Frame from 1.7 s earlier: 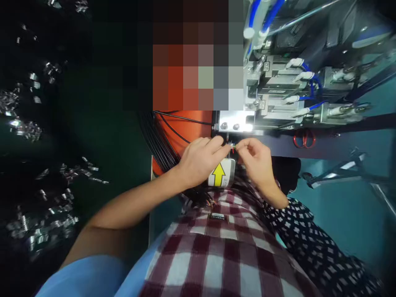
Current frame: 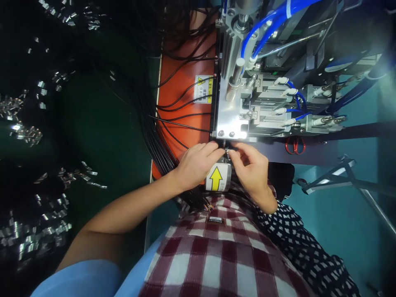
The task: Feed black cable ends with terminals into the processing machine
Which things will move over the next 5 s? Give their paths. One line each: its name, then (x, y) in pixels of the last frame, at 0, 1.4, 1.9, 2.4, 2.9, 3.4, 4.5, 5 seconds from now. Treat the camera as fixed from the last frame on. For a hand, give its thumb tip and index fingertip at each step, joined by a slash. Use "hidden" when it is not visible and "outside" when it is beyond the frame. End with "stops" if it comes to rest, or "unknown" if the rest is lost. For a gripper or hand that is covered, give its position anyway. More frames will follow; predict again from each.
black cable with stripped wire ends: (226, 152) (227, 153) (228, 152) (227, 153) (227, 153) (227, 151) (212, 150) hidden
left hand: (220, 157)/(221, 154) (219, 157)/(222, 153) (218, 156)/(223, 153) (216, 155)/(223, 153) (215, 158)/(221, 153) (219, 159)/(223, 153) (200, 158)/(209, 150) (195, 164)/(198, 146)
right hand: (232, 152)/(232, 147) (234, 156)/(232, 159) (236, 150)/(235, 155) (233, 149)/(234, 155) (232, 148)/(232, 155) (232, 147)/(233, 155) (245, 154)/(241, 160) (250, 162)/(248, 165)

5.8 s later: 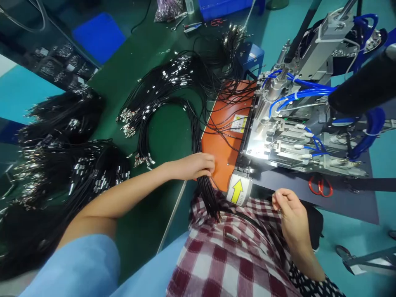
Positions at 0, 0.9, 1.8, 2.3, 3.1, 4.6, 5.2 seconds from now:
black cable with stripped wire ends: (211, 176) (253, 186) (253, 178) (252, 179) (251, 181) (250, 180) (250, 178)
left hand: (214, 175)/(209, 178) (253, 187)/(251, 192) (252, 180)/(252, 183) (250, 181)/(250, 184) (255, 180)/(251, 184) (252, 178)/(251, 179) (251, 177)/(248, 174)
right hand: (277, 192)/(276, 196) (267, 191)/(261, 191) (262, 186)/(260, 178) (262, 181)/(259, 181) (249, 186)/(249, 193) (257, 185)/(255, 183) (255, 186)/(255, 181)

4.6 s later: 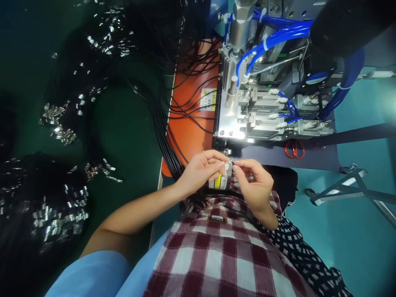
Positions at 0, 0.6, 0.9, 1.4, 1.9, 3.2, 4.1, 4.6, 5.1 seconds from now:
left hand: (229, 162)/(229, 162) (228, 162)/(226, 158) (229, 162)/(227, 159) (229, 166)/(229, 165) (230, 169)/(227, 168) (230, 168)/(226, 169) (228, 170)/(228, 169) (230, 173)/(228, 173) (228, 165)/(224, 166)
right hand: (236, 167)/(234, 165) (235, 168)/(233, 164) (235, 166)/(235, 160) (235, 167)/(233, 165) (235, 166)/(233, 166) (233, 169)/(231, 170) (234, 173)/(235, 176) (236, 170)/(235, 173) (223, 170)/(225, 175)

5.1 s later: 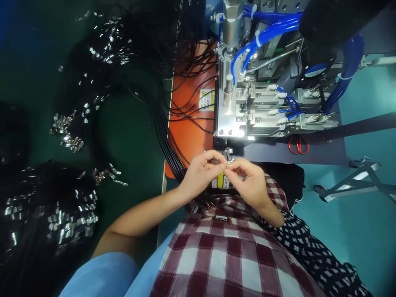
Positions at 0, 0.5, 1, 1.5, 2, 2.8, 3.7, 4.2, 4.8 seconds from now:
left hand: (229, 164)/(225, 166) (230, 163)/(224, 164) (228, 163)/(223, 164) (228, 163)/(222, 165) (228, 162)/(222, 165) (228, 161)/(222, 165) (234, 169)/(233, 166) (231, 162)/(227, 163) (232, 164)/(225, 167)
right hand: (225, 169)/(227, 175) (229, 164)/(230, 168) (229, 164)/(231, 167) (227, 163)/(229, 166) (227, 164)/(229, 165) (229, 163)/(228, 159) (232, 166)/(234, 171) (233, 163)/(234, 170) (230, 165)/(232, 171)

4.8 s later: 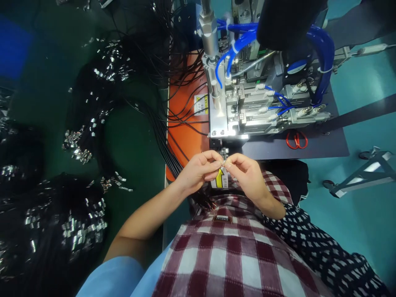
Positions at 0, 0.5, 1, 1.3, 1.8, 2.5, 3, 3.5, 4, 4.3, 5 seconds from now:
black cable with stripped wire ends: (223, 163) (223, 152) (224, 150) (224, 149) (225, 150) (226, 149) (225, 150) (224, 150) (225, 150) (223, 150) (221, 150)
left hand: (226, 162)/(220, 165) (217, 154)/(221, 154) (211, 153)/(220, 152) (214, 153)/(221, 151) (214, 154)/(223, 150) (216, 153)/(222, 150) (216, 154)/(222, 150) (216, 153)/(222, 150) (216, 153)/(220, 151) stops
right hand: (224, 163)/(228, 169) (230, 150)/(232, 154) (229, 148)/(231, 152) (229, 149)/(231, 152) (229, 149)/(232, 153) (231, 149)/(232, 154) (231, 149)/(230, 152) (230, 148)/(231, 151) (233, 149)/(233, 153) (226, 148)/(228, 147) (224, 149)/(226, 149)

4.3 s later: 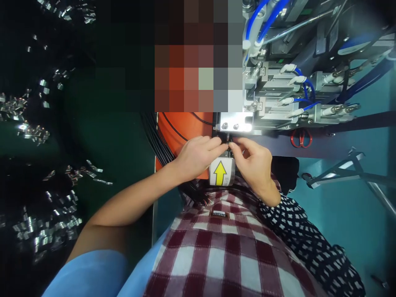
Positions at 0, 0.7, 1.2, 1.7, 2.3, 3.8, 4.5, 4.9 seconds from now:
right hand: (233, 144)/(234, 142) (231, 144)/(232, 145) (233, 144)/(233, 146) (237, 145)/(237, 147) (234, 143)/(232, 148) (239, 146)/(239, 151) (235, 143)/(237, 149) (239, 142)/(236, 148)

